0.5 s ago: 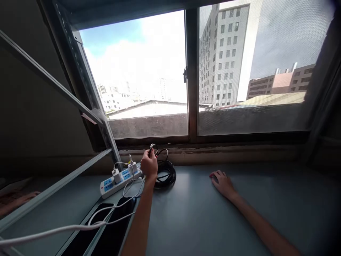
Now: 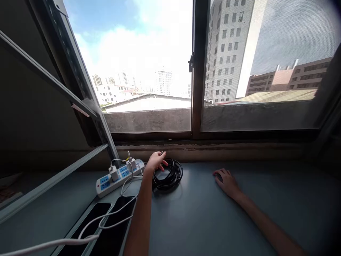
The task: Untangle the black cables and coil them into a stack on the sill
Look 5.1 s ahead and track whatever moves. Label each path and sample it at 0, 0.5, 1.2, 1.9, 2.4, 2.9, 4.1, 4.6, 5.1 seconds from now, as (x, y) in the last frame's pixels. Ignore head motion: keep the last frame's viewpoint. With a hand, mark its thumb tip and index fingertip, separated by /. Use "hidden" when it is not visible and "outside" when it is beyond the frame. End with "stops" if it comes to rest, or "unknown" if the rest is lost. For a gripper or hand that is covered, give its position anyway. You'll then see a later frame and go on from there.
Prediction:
black cable: (170, 173) (166, 164) (192, 200) (196, 193) (199, 187) (198, 181) (199, 168) (187, 154) (199, 155)
left hand: (167, 152)/(166, 157) (148, 130)/(157, 138) (161, 134)/(170, 143) (165, 131)/(168, 142) (176, 133)/(180, 136) (189, 137)/(191, 134) (152, 130)/(158, 123) (149, 135)/(157, 128) (159, 130)/(164, 117)
right hand: (217, 177)/(214, 176) (215, 176)/(213, 176) (193, 157)/(186, 174) (204, 144)/(196, 150) (198, 143)/(201, 144) (184, 165)/(189, 174) (227, 147)/(223, 153) (199, 148)/(203, 147) (213, 149)/(211, 147)

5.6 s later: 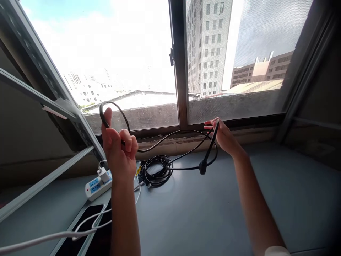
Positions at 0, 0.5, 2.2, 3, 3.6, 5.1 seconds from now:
black cable: (173, 139) (177, 152) (172, 142) (175, 133) (189, 159) (177, 138)
left hand: (111, 126)/(117, 112) (121, 125)/(128, 112) unknown
right hand: (215, 120)/(209, 126) (196, 128)/(191, 134) (189, 140)/(183, 142) (207, 138)/(199, 133) (182, 157)/(183, 133) (191, 131)/(190, 137)

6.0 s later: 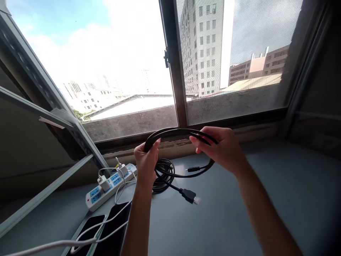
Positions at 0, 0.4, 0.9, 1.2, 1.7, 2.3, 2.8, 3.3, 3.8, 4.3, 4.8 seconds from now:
black cable: (180, 151) (188, 152) (198, 135) (195, 135) (179, 131) (180, 157) (177, 159) (181, 170) (186, 154) (169, 136) (180, 132)
left hand: (163, 139)/(153, 157) (172, 141)/(166, 155) (179, 144)/(185, 155) (181, 146)/(190, 150) (157, 135)/(169, 154) (163, 145)/(154, 167) (157, 139)/(167, 138) (184, 164)/(181, 137) (185, 155)/(179, 137) (157, 143)/(144, 158) (171, 145)/(167, 166)
right hand: (191, 140)/(200, 152) (197, 140)/(222, 158) (215, 123)/(229, 153) (218, 129)/(228, 161) (197, 126)/(199, 134) (189, 136)/(190, 120) (194, 134)/(187, 131) (183, 143)/(176, 134) (189, 136)/(186, 127) (186, 132)/(188, 130) (197, 131)/(205, 151)

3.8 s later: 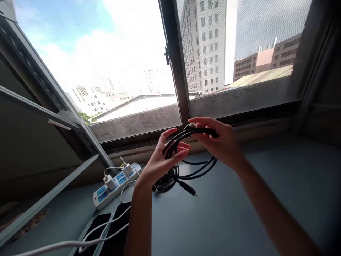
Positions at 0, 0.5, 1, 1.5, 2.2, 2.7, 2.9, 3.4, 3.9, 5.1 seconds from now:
black cable: (190, 151) (172, 134) (183, 129) (177, 145) (183, 151) (184, 154) (183, 156) (188, 161) (191, 160) (199, 145)
left hand: (188, 153)/(183, 134) (159, 141)/(147, 157) (174, 142)/(170, 164) (160, 138)/(146, 160) (159, 137)/(155, 153) (169, 141)/(168, 157) (169, 142)/(167, 162) (180, 141)/(180, 162) (175, 136)/(163, 157) (185, 150)/(188, 156)
right hand: (192, 133)/(189, 123) (189, 129)/(191, 126) (201, 127)/(210, 148) (187, 133)/(195, 109) (196, 126)/(190, 119) (193, 129)/(187, 124) (187, 136)/(183, 128) (185, 139)/(183, 138) (193, 132)/(182, 129) (200, 127)/(200, 127)

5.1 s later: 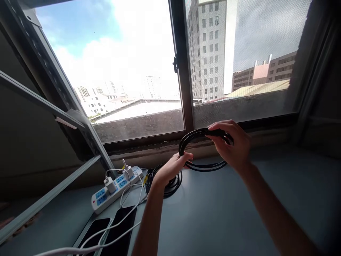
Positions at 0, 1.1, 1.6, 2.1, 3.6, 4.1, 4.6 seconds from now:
black cable: (205, 149) (198, 165) (206, 175) (214, 177) (208, 178) stops
black cable: (168, 182) (168, 182) (168, 182) (168, 182) (168, 182) (169, 178) (181, 151)
left hand: (191, 154)/(194, 160) (185, 157)/(183, 167) (190, 173)/(188, 172) (221, 195)/(216, 186) (180, 181)/(180, 180) (168, 168)/(169, 164) (158, 135)/(158, 131)
right hand: (209, 131)/(210, 132) (202, 152)/(195, 147) (204, 163)/(201, 159) (206, 148)/(203, 144) unknown

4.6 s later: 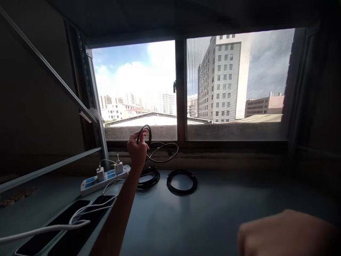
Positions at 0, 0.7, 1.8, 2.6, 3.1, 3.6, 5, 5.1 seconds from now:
black cable: (155, 146) (167, 134) (181, 140) (178, 140) (174, 134) (177, 134) (177, 149) (177, 149)
left hand: (143, 133)/(146, 131) (143, 125)/(143, 124) (154, 126)/(155, 125) (151, 125)/(153, 124) (146, 127)/(148, 125) (136, 127)/(138, 125) (150, 123)/(148, 144) (153, 123)/(150, 145)
right hand: outside/(210, 236) (200, 123)/(204, 127) (212, 124)/(201, 118) (163, 154)/(161, 150) (199, 123)/(196, 125) (225, 125)/(219, 120) (198, 129)/(190, 130) (194, 132)/(187, 128)

